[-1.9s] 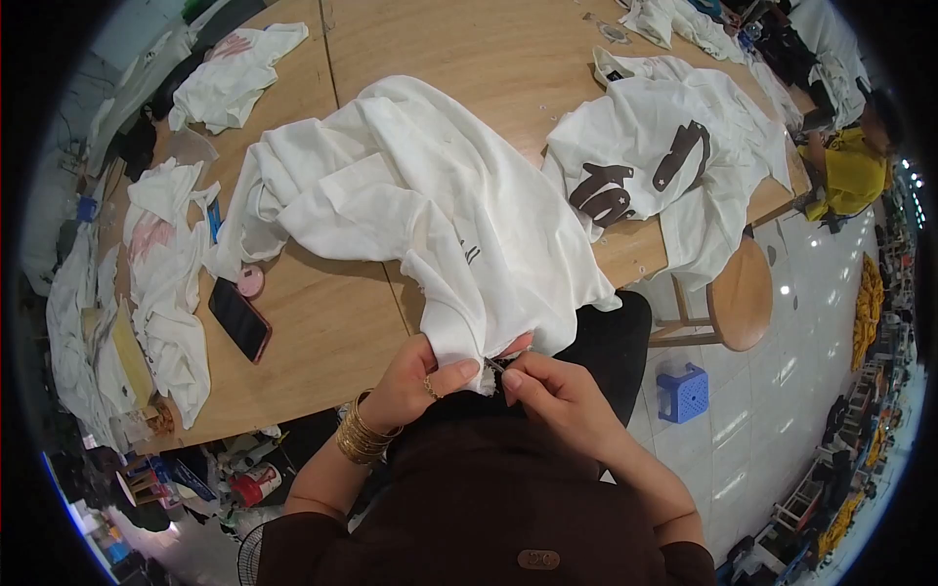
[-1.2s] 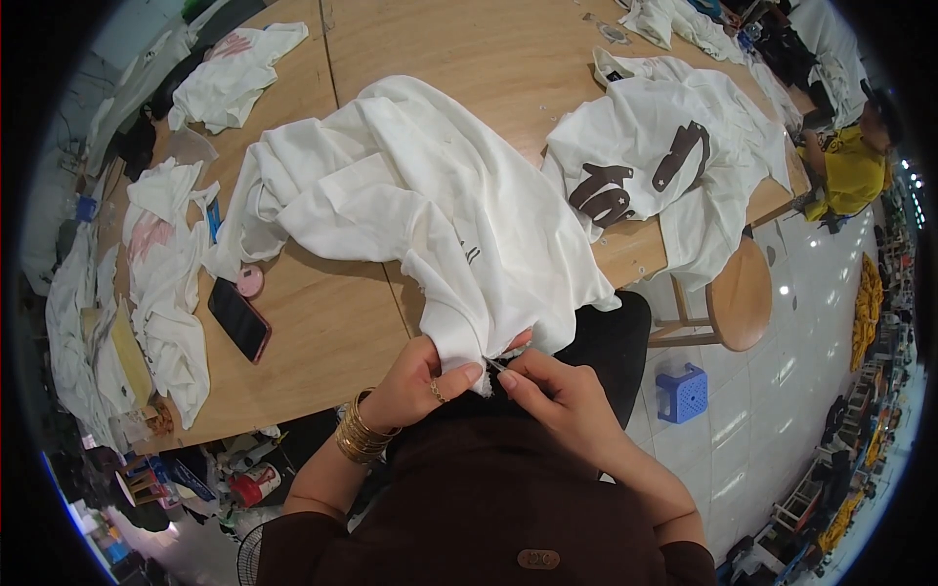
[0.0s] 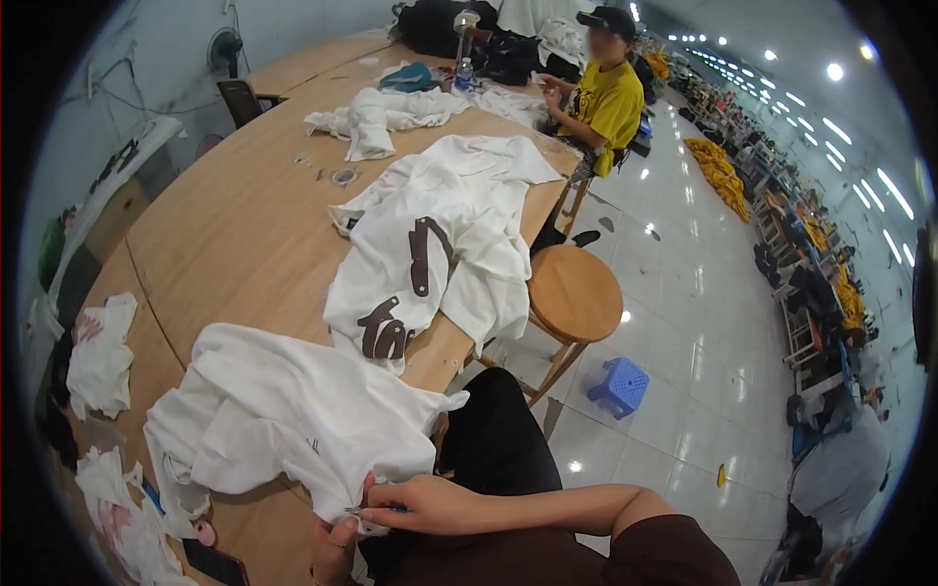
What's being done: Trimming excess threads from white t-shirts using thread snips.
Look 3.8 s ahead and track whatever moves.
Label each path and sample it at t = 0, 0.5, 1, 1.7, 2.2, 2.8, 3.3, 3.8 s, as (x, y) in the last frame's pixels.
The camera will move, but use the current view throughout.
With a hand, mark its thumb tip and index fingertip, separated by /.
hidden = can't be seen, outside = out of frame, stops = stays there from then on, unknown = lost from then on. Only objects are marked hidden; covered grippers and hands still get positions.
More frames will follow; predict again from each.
white t-shirt with small black logo: (289, 418) (289, 411) (280, 413) (267, 433) (267, 432) (285, 410) (287, 414) (291, 416)
blue-handled thread snips: (366, 511) (380, 498) (373, 497) (385, 507) (380, 505) (369, 509) (376, 497) (380, 492)
left hand: (353, 524)/(349, 481) (347, 511)/(344, 482) (354, 518)/(342, 472) (361, 516)/(365, 490) (360, 514)/(364, 493) (360, 521)/(357, 479) (349, 509)/(353, 487) (332, 500)/(341, 485)
right hand: (373, 518)/(377, 513) (376, 513)/(372, 505) (386, 504)/(383, 501) (392, 509)/(408, 515) (385, 509)/(403, 508) (377, 516)/(388, 510) (388, 511)/(371, 487) (383, 504)/(370, 478)

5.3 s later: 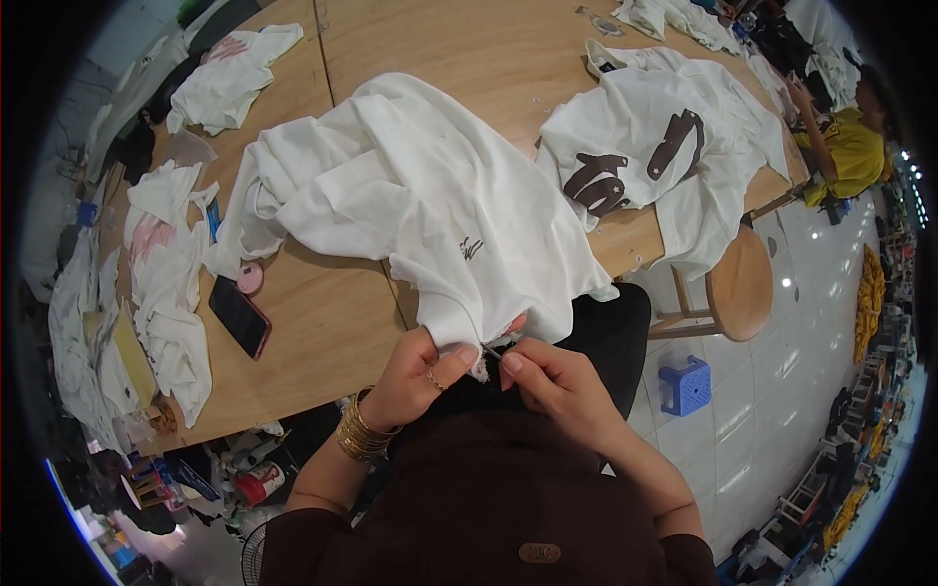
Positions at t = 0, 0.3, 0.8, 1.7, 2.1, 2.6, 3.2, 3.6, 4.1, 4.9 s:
right hand: (509, 358)/(507, 385) (515, 358)/(511, 383) (508, 363)/(513, 373) (506, 368)/(510, 379) (509, 366)/(512, 385) (510, 363)/(513, 382) (512, 364)/(515, 386) (510, 364)/(512, 375) (512, 369)/(518, 375) (508, 369)/(518, 367)

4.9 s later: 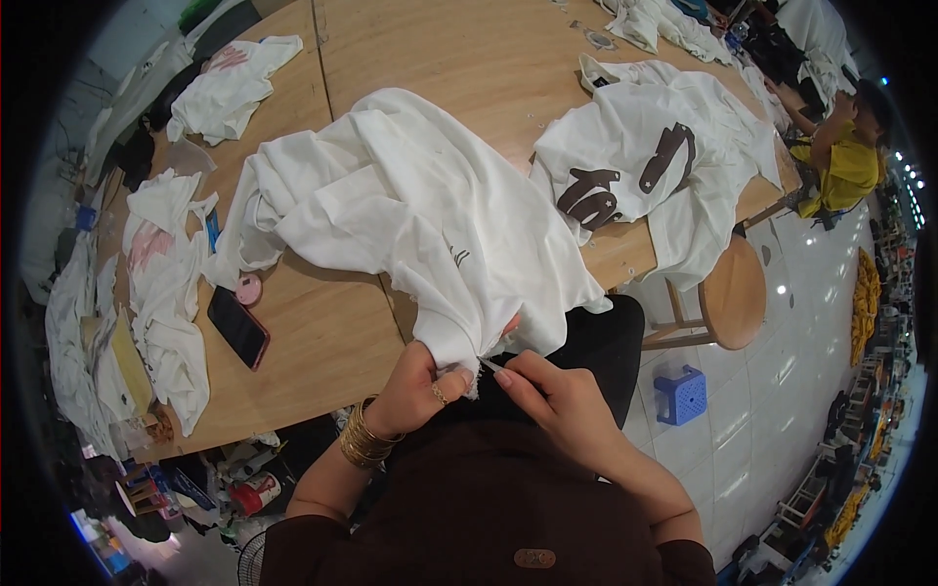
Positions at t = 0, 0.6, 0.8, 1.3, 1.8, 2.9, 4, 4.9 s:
white t-shirt with small black logo: (418, 218) (416, 221) (415, 220) (452, 212) (456, 219) (414, 223) (461, 215) (477, 223)
blue-handled thread snips: (494, 366) (492, 373) (489, 370) (478, 362) (485, 365) (512, 372) (493, 347) (489, 350)
left hand: (466, 373)/(476, 363) (457, 370)/(470, 360) (456, 370)/(469, 360) (444, 363)/(467, 302) (447, 347)/(459, 335) (472, 370)/(477, 357) (459, 349)/(457, 332) (455, 336)/(460, 310)
right hand: (503, 380)/(513, 378) (505, 380)/(508, 396) (502, 374)/(505, 397) (491, 374)/(484, 379) (492, 379)/(490, 344) (526, 378)/(515, 391) (499, 368)/(514, 357) (498, 370)/(499, 358)

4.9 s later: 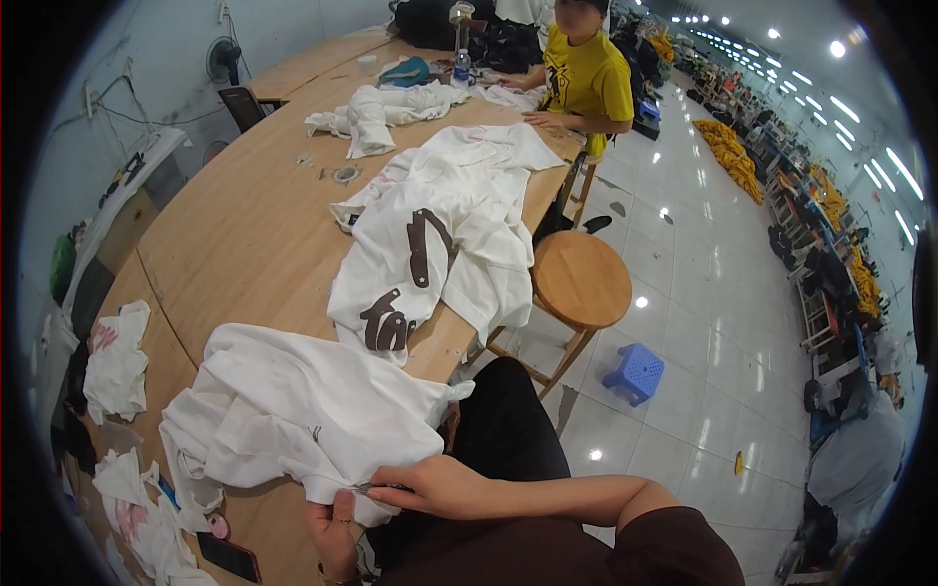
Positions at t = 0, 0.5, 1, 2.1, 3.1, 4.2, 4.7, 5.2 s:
white t-shirt with small black logo: (303, 410) (286, 409) (286, 410) (265, 434) stops
blue-handled thread snips: (366, 488) (389, 482) (374, 476) (374, 500) (370, 490) (376, 493) (376, 464) (378, 493)
left hand: (343, 491)/(338, 471) (349, 492)/(345, 476) (337, 502)/(334, 478) (355, 509)/(357, 491) (362, 503)/(361, 490) stops
right hand: (378, 498)/(382, 488) (384, 500)/(373, 472) (382, 487)/(367, 463) (381, 495)/(392, 514) (376, 499)/(383, 491) (386, 492)/(396, 505) (386, 475)/(394, 478) (387, 494)/(400, 501)

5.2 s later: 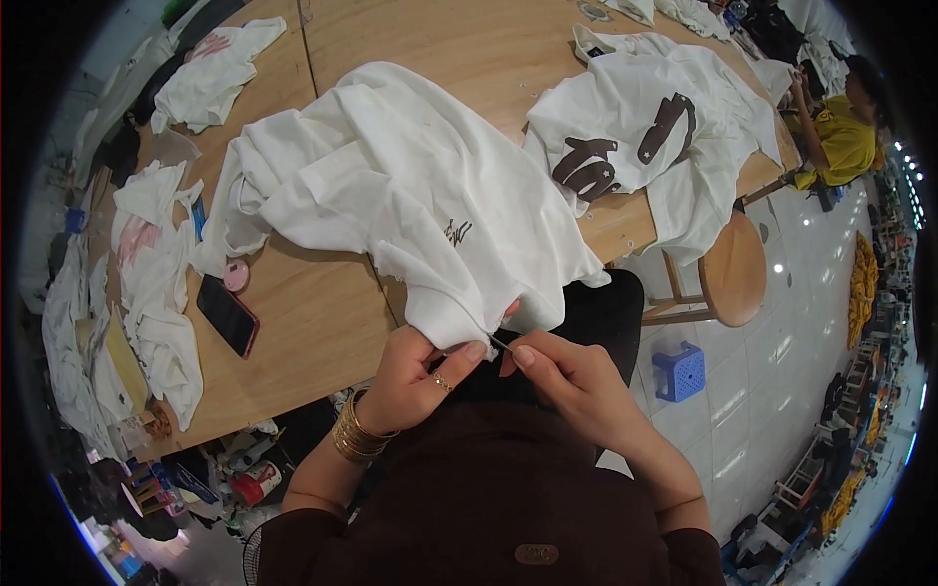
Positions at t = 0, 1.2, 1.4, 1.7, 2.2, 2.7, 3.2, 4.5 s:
blue-handled thread snips: (503, 344) (497, 347) (496, 346) (491, 339) (491, 352) (490, 349) (498, 348) (488, 358)
left hand: (474, 347)/(484, 334) (464, 346)/(478, 312) (462, 344)/(478, 312) (459, 346)/(475, 308) (455, 351)/(472, 307) (454, 351)/(470, 308) (456, 367)/(468, 307) (453, 368)/(457, 295)
right hand: (520, 355)/(516, 366) (513, 355)/(510, 375) (513, 351)/(506, 378) (510, 344)/(504, 375) (506, 362)/(505, 380) (508, 352)/(501, 382) (511, 357)/(510, 373) (503, 364)/(502, 383)

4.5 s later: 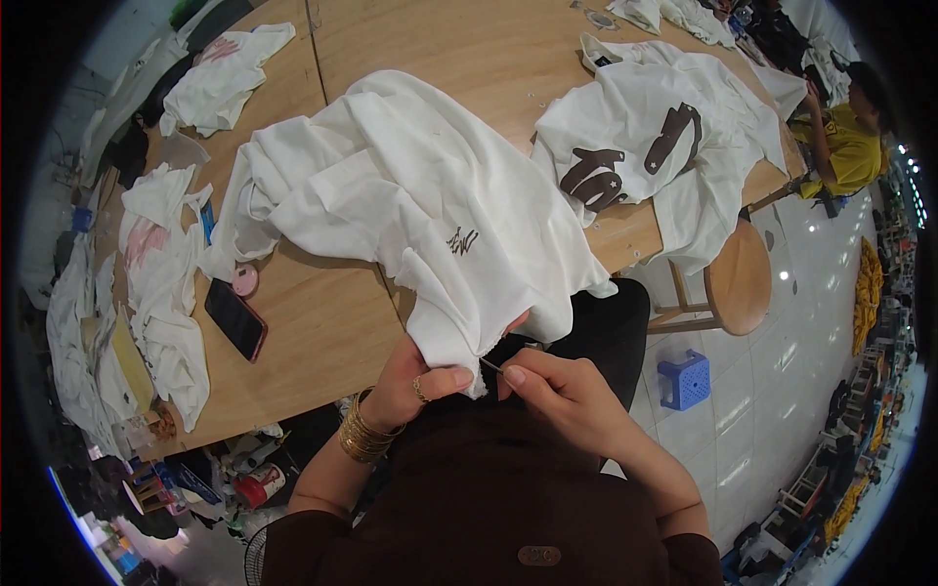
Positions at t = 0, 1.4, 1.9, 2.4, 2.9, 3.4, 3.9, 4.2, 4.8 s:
white t-shirt with small black logo: (415, 202) (413, 199) (414, 199) (415, 199) (415, 200) (448, 190) (461, 198) (461, 197) (454, 191)
blue-handled thread snips: (495, 366) (495, 363) (494, 367) (491, 364) (496, 362) (516, 358) (489, 330) (496, 328) (541, 307)
left hand: (461, 375)/(466, 304) (462, 380)/(463, 302) (460, 381)/(463, 306) (459, 377)/(461, 301) (464, 379)/(460, 302) (456, 379)/(468, 317) (452, 334)/(461, 320) (446, 319)/(453, 307) (440, 305)/(458, 277)
right hand: (510, 373)/(509, 391) (506, 381)/(517, 379) (506, 385)/(510, 378) (502, 383)/(512, 375) (504, 381)/(517, 368) (492, 366)/(498, 335) (494, 350)/(499, 319) (504, 345)/(507, 312) (529, 311)/(538, 289)

